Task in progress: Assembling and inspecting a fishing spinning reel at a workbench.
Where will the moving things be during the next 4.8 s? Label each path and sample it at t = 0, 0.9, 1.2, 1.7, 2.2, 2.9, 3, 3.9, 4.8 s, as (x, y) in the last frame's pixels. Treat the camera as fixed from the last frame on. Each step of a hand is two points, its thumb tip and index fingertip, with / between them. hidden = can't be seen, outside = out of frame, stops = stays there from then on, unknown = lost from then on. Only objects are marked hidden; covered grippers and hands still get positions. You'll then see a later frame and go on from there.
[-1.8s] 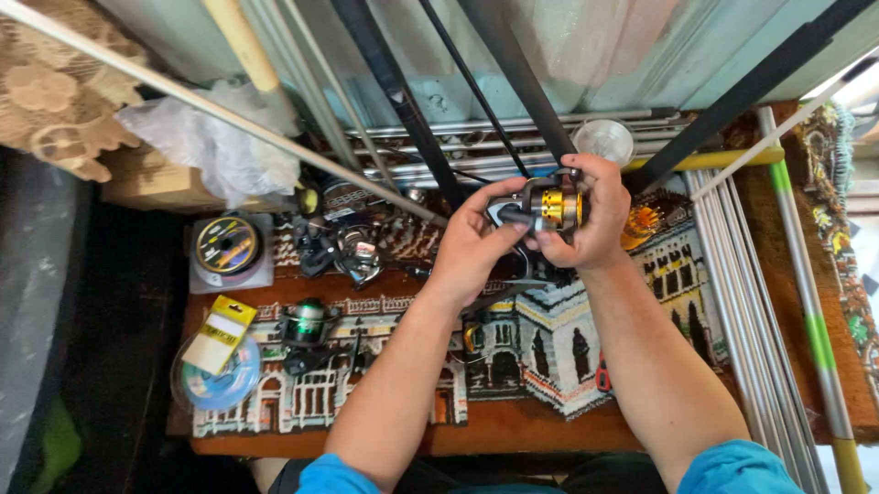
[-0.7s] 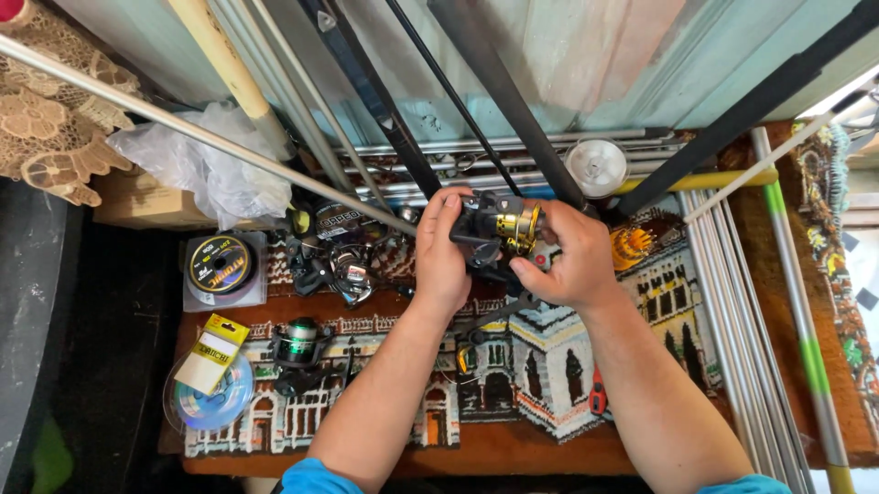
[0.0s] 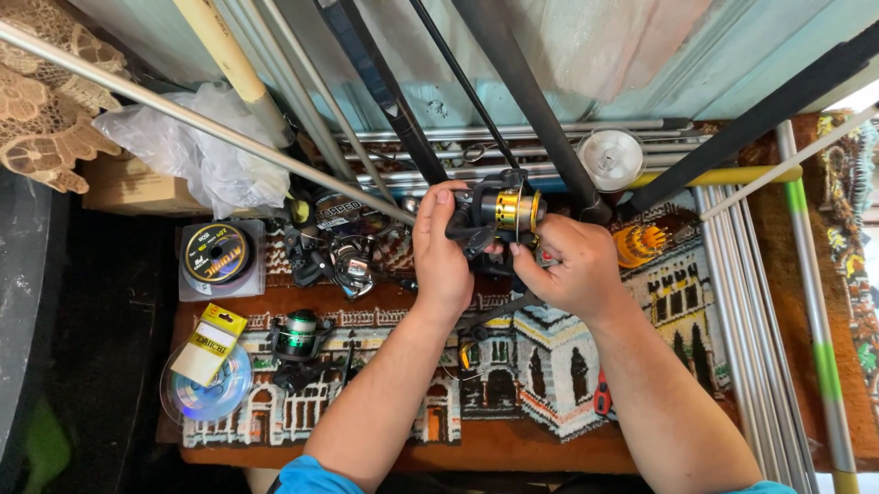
black spinning reel with gold spool: (497, 213) (501, 217) (498, 205) (520, 217) (515, 224) (527, 225) (521, 222) (503, 215) (498, 216)
left hand: (444, 191)/(467, 190) (455, 193)/(475, 188) (444, 188)/(470, 180) (474, 201)/(505, 181) (460, 200)/(498, 195) (476, 201)/(507, 200) (468, 196)/(499, 192) (446, 194)/(479, 181) (430, 198)/(464, 189)
right hand: (514, 240)/(550, 262) (555, 224)/(535, 219) (529, 233)/(539, 234) (574, 225)/(575, 237) (568, 209)/(562, 215) (575, 199)/(579, 197) (569, 203)/(566, 198) (553, 227)/(541, 215) (525, 243)/(535, 240)

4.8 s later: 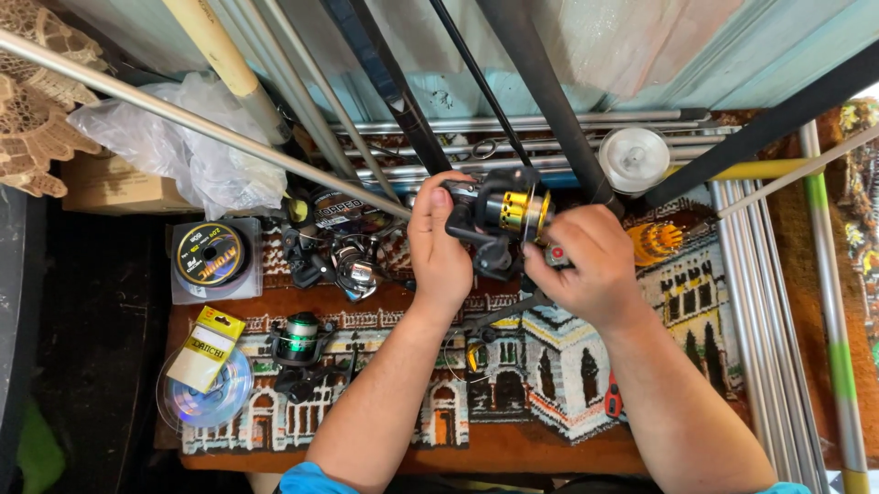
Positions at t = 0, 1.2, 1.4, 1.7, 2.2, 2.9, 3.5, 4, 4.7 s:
black spinning reel with gold spool: (500, 210) (496, 199) (507, 203) (541, 228) (506, 212) (497, 203) (497, 206) (543, 232) (544, 234)
left hand: (430, 192)/(465, 182) (426, 199)/(457, 182) (447, 194)/(474, 178) (485, 205)/(514, 200) (451, 194)/(480, 182) (433, 195)/(463, 180) (435, 196)/(467, 180) (482, 208)/(513, 202) (487, 211)/(514, 205)
right hand: (528, 238)/(538, 235) (523, 237)/(531, 223) (534, 246)/(538, 237) (586, 200)/(590, 195) (554, 240)/(551, 242) (538, 244)/(540, 243) (533, 242)/(536, 238) (589, 202)/(588, 203) (602, 209)/(610, 203)

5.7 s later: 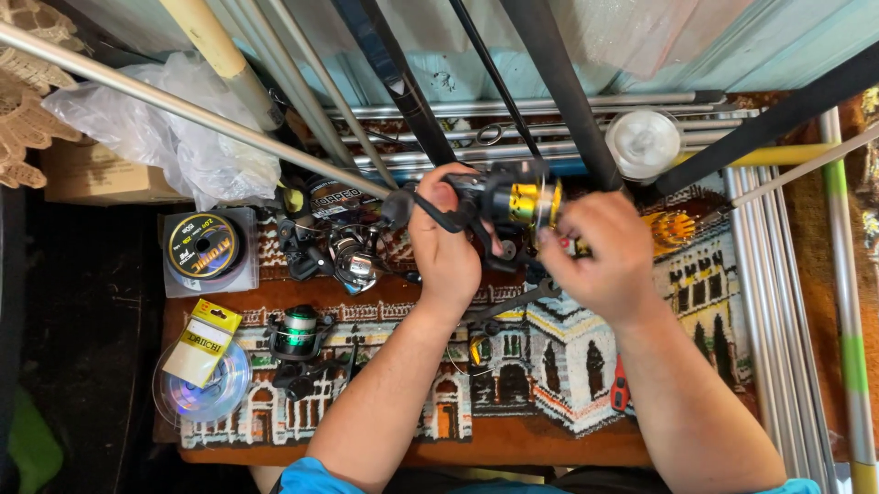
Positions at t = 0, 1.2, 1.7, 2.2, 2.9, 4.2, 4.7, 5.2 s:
black spinning reel with gold spool: (505, 202) (537, 216) (527, 204) (514, 203) (522, 209) (546, 228) (518, 206) (510, 213)
left hand: (436, 189)/(473, 179) (478, 195)/(510, 184) (476, 193)/(498, 182) (442, 205)/(474, 184) (453, 197)/(486, 182) (486, 212)/(514, 203) (468, 217)/(483, 189) (448, 210)/(476, 186)
right hand: (544, 227)/(551, 232) (588, 188)/(587, 191) (583, 210)/(589, 212) (535, 232)/(554, 242) (557, 218)/(558, 227) (602, 193)/(607, 189) (555, 247)/(567, 239) (539, 224)/(552, 208)

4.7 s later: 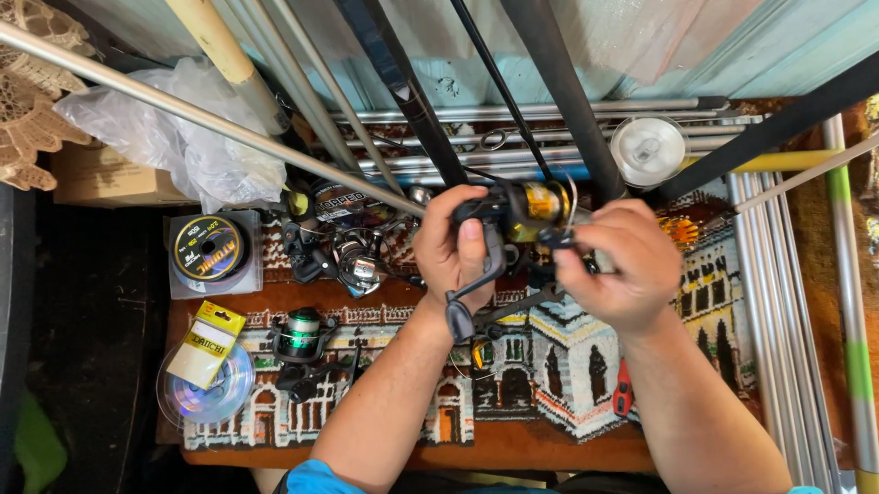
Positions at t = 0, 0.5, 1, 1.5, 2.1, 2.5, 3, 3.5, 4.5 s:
black spinning reel with gold spool: (519, 209) (511, 216) (542, 228) (514, 202) (506, 202) (543, 226) (511, 205) (497, 192) (539, 224)
left hand: (470, 220)/(485, 192) (450, 212)/(478, 189) (489, 214)/(510, 200) (449, 205)/(474, 184) (451, 198)/(468, 181) (482, 206)/(507, 193) (467, 194)/(486, 180) (439, 191)/(464, 173) (491, 205)/(515, 193)
right hand: (556, 250)/(568, 242) (540, 227)/(553, 212) (608, 201)/(612, 199) (544, 253)/(557, 251) (536, 247)/(545, 241) (594, 192)/(596, 188) (566, 232)/(570, 235) (534, 233)/(537, 224) (608, 194)/(606, 199)

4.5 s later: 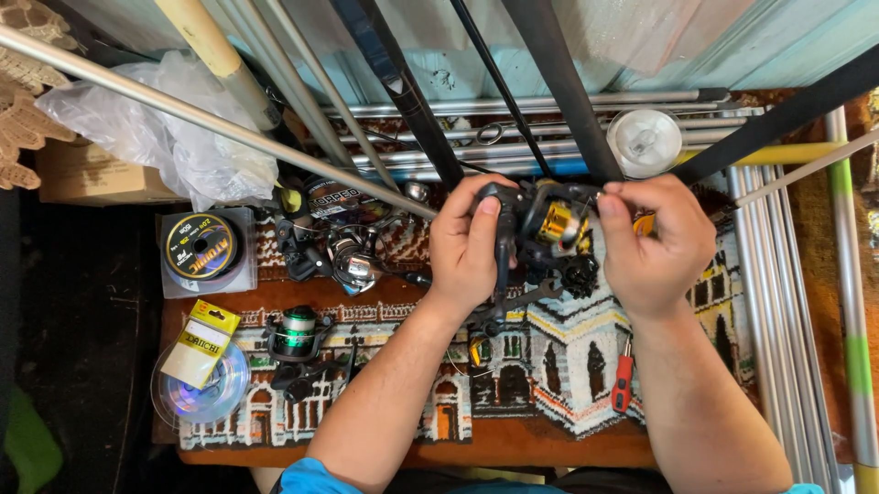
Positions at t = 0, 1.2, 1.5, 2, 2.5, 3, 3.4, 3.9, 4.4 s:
black spinning reel with gold spool: (538, 220) (519, 195) (534, 209) (545, 236) (515, 197) (502, 192) (491, 186) (538, 215) (550, 230)
left hand: (490, 200)/(514, 188) (463, 195)/(480, 175) (486, 196)/(507, 184) (498, 198)/(528, 189) (451, 187)/(477, 173) (442, 188)/(469, 172) (438, 186)/(464, 174) (498, 198)/(516, 186) (498, 197)/(524, 191)
right hand: (608, 188)/(606, 193) (557, 232)/(560, 240) (595, 214)/(589, 221) (586, 186)/(583, 186) (557, 214)/(557, 230) (558, 220)/(553, 180) (533, 230)/(526, 222) (578, 208)/(580, 217) (600, 183)/(593, 180)

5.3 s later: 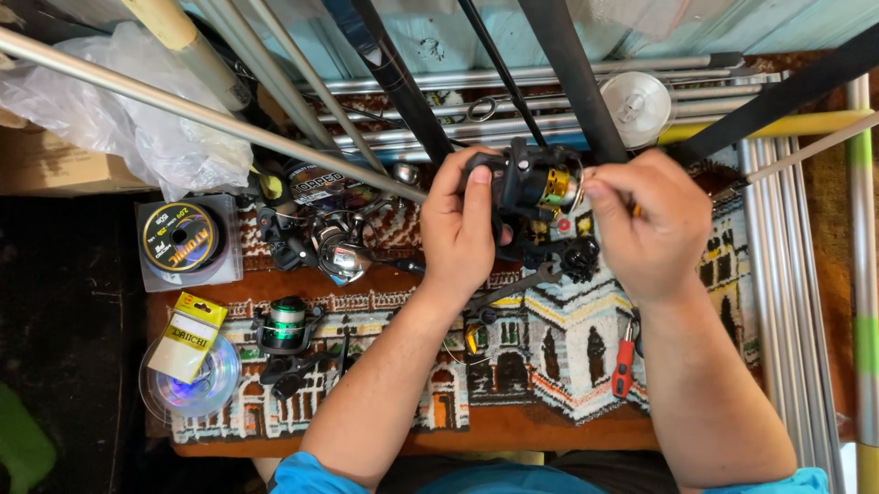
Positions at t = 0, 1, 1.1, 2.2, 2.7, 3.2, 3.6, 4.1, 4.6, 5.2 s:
black spinning reel with gold spool: (533, 184) (510, 177) (518, 180) (547, 208) (498, 167) (552, 211) (500, 164) (546, 207) (504, 165) (517, 188)
left hand: (476, 171)/(498, 157) (462, 167)/(477, 146) (473, 169)/(490, 152) (496, 180)/(522, 168) (437, 167)/(461, 147) (497, 184)/(523, 171) (434, 171)/(456, 148) (496, 184)/(521, 173) (442, 169)/(460, 146) (460, 170)/(486, 164)
right hand: (592, 173)/(580, 185) (564, 198)/(561, 207) (578, 184)/(573, 194) (590, 154)/(587, 159) (523, 217)/(523, 220) (588, 159)/(590, 165) (525, 209)/(530, 218) (597, 160)/(599, 164) (527, 212)/(529, 215) (563, 187)/(562, 197)

